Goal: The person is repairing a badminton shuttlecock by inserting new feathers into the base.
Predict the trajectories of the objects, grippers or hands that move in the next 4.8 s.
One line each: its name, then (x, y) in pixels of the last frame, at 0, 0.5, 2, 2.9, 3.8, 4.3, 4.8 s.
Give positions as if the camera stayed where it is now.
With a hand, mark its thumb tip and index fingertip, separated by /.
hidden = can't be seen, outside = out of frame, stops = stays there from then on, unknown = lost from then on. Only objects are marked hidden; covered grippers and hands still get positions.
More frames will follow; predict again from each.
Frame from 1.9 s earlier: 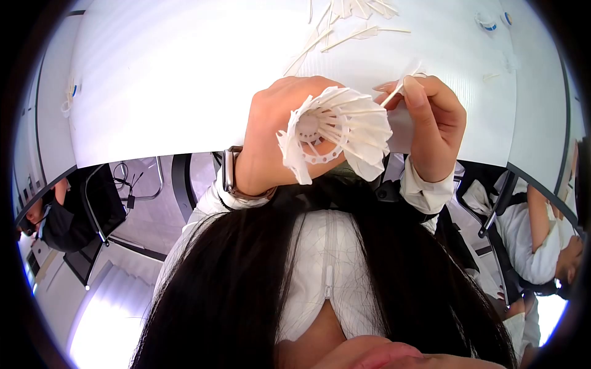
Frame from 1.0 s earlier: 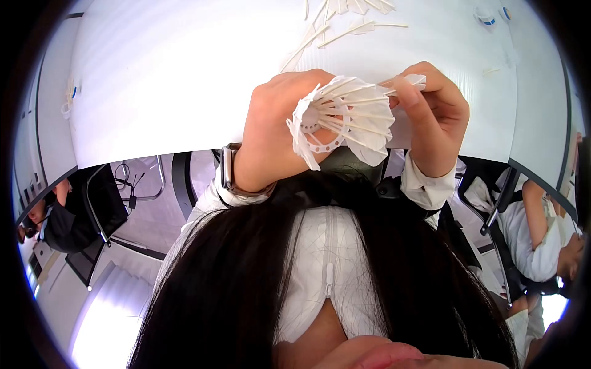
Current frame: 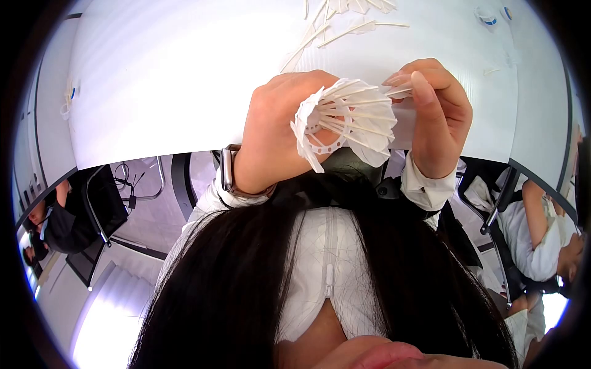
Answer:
partly feathered shuttlecock: (344, 123) (344, 123) (346, 146) (346, 81) (345, 79) (338, 78) (350, 100)
white feather: (397, 92) (401, 89) (406, 87) (407, 116) (402, 110) (389, 117) (408, 112)
left hand: (347, 124)/(344, 97) (346, 123)/(343, 97) (348, 138)/(354, 115) (357, 113)/(348, 59) (355, 115)/(347, 57) (346, 114)/(334, 63) (349, 111)/(349, 73)
right hand: (414, 85)/(401, 82) (422, 80)/(405, 77) (397, 81)/(389, 83) (396, 114)/(404, 95) (379, 111)/(394, 84) (362, 120)/(373, 90) (378, 115)/(387, 93)

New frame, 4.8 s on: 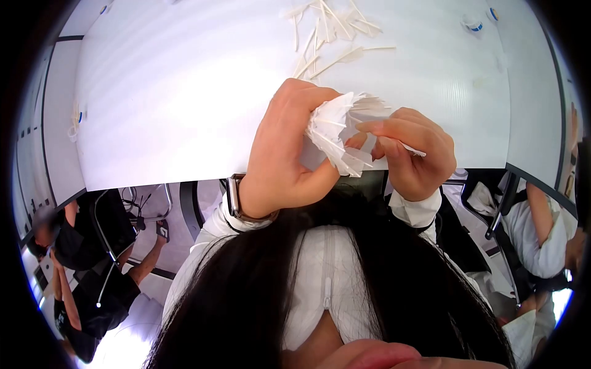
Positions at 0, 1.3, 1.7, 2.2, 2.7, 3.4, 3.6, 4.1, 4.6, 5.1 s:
partly feathered shuttlecock: (340, 131) (343, 132) (347, 134) (348, 138) (344, 136) (350, 142) (350, 142) (355, 142) stops
white feather: (392, 139) (400, 141) (404, 144) (403, 146) (402, 152) (409, 153) (409, 152) (416, 151) (421, 156) (421, 158)
left hand: (340, 141)/(337, 106) (355, 158)/(345, 109) (350, 158)/(346, 111) (351, 154)/(348, 115) (344, 159)/(345, 113) (355, 160)/(348, 117) (356, 160)/(350, 117) (357, 169)/(356, 114) (351, 165)/(354, 115) (347, 164)/(354, 118)
right hand: (365, 143)/(371, 124) (367, 138)/(372, 127) (366, 138)/(376, 131) (368, 143)/(378, 136) (367, 143)/(375, 131) (367, 145)/(378, 132) (366, 146)/(377, 133) (370, 144)/(381, 135) (377, 147)/(384, 138) (378, 146)/(383, 137)

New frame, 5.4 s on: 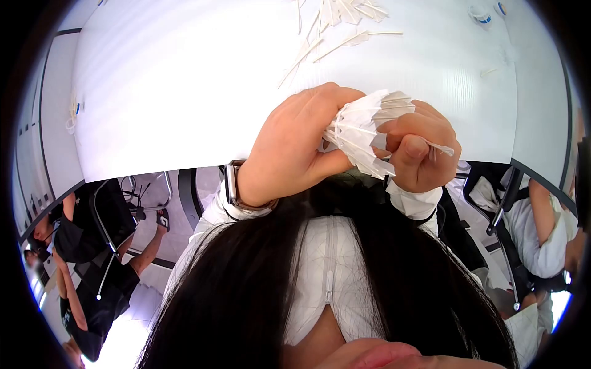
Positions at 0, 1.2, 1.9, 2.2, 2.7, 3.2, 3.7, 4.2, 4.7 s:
partly feathered shuttlecock: (362, 130) (361, 137) (357, 139) (354, 138) (360, 133) (349, 142) (356, 140) (357, 135) (357, 134)
white feather: (426, 142) (411, 144) (402, 146) (400, 146) (429, 156) (420, 137) (411, 122) (416, 119) (413, 117)
left hand: (354, 151)/(361, 102) (362, 155)/(365, 110) (355, 154)/(364, 112) (355, 156)/(364, 112) (358, 147)/(354, 104) (364, 150)/(348, 111) (353, 156)/(356, 113) (353, 155)/(357, 108) (354, 153)/(360, 106)
right hand: (383, 134)/(391, 123) (359, 143)/(382, 130) (355, 151)/(369, 131) (355, 151)/(365, 131) (399, 153)/(403, 128) (390, 129)/(400, 129) (375, 115)/(387, 120) (385, 110)/(394, 114) (379, 107)/(394, 117)

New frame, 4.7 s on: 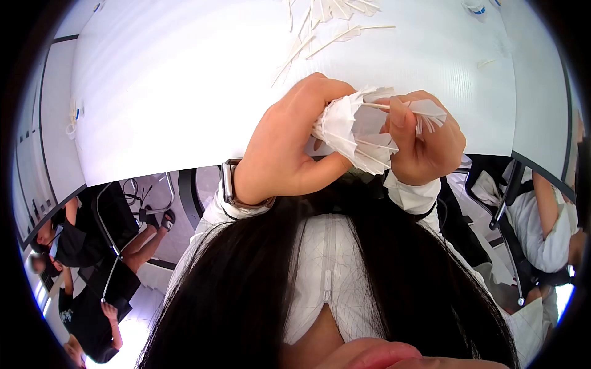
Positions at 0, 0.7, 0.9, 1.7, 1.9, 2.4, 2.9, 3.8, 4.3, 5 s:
partly feathered shuttlecock: (352, 128) (356, 136) (357, 140) (357, 136) (363, 150) (364, 154) (361, 150) (361, 155) (364, 160) (359, 156)
white feather: (408, 110) (397, 107) (397, 110) (380, 126) (389, 132) (387, 130) (385, 126) (390, 132) (399, 133) (390, 122)
left hand: (349, 148)/(354, 100) (351, 154)/(355, 107) (353, 156)/(357, 112) (357, 175)/(354, 120) (364, 176)/(357, 125) (368, 176)/(354, 126) (364, 178)/(353, 121) (369, 183)/(354, 127) (365, 184)/(354, 128) (360, 187)/(354, 122)
right hand: (373, 101)/(389, 111) (383, 115)/(391, 118) (407, 108)/(409, 98) (370, 120)/(392, 113) (379, 123)/(393, 128) (379, 121)/(395, 118) (376, 114)/(392, 114) (381, 123)/(394, 123) (371, 138)/(384, 136) (352, 125)/(371, 132)

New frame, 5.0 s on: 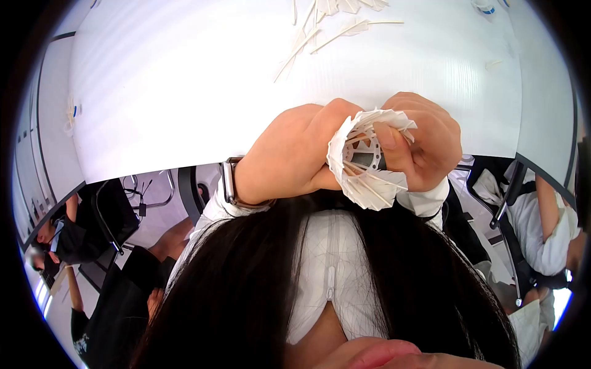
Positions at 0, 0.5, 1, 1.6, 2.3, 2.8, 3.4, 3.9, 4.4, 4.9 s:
partly feathered shuttlecock: (368, 158) (365, 161) (361, 165) (362, 153) (367, 149) (136, 197) (130, 197) (213, 168) (267, 141) (281, 147)
complete shuttlecock with blue band: hidden hidden hidden hidden outside outside (442, 16) (528, 129) (531, 139) (529, 141)
left hand: (367, 190)/(362, 122) (365, 188)/(362, 125) (366, 187)/(357, 128) (366, 189)/(352, 125) (366, 186)/(369, 132) (163, 247)/(173, 155) (152, 239)/(170, 158) (258, 229)/(258, 152) (302, 181)/(289, 125) (311, 175)/(297, 127)
right hand: (362, 126)/(381, 134) (361, 130)/(377, 133) (357, 135)/(372, 140) (354, 132)/(390, 148) (451, 152)/(396, 114) outside unknown

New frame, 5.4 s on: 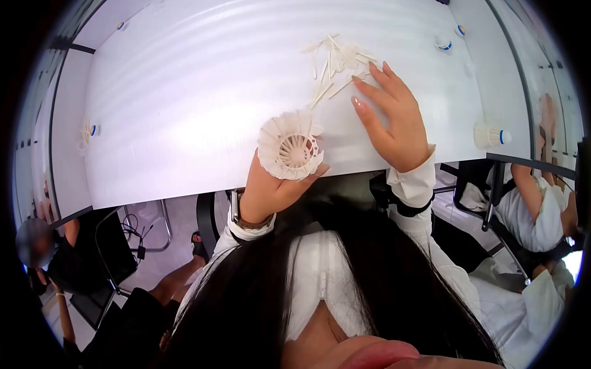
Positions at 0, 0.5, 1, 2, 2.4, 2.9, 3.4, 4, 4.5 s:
partly feathered shuttlecock: (291, 146) (295, 149) (295, 150) (292, 146) (255, 132) (257, 132) (265, 141) (278, 147) (273, 148)
white feather: (343, 88) (343, 88) (336, 94) (321, 107) (309, 120) (308, 96) (314, 140) (317, 132) (319, 131)
left hand: (321, 169)/(312, 142) (325, 172)/(312, 138) (324, 172)/(313, 137) (320, 168)/(308, 136) (287, 145)/(282, 121) (302, 141)/(286, 126) (305, 138)/(293, 130) (307, 144)/(299, 130) (306, 137)/(296, 142)
right hand: (359, 105)/(362, 84) (345, 126)/(340, 103) (335, 144)/(336, 102) (337, 142)/(328, 105) (327, 161)/(319, 133) (334, 125)/(324, 110) (337, 146)/(326, 143) (326, 138)/(321, 125) (334, 126)/(328, 117)

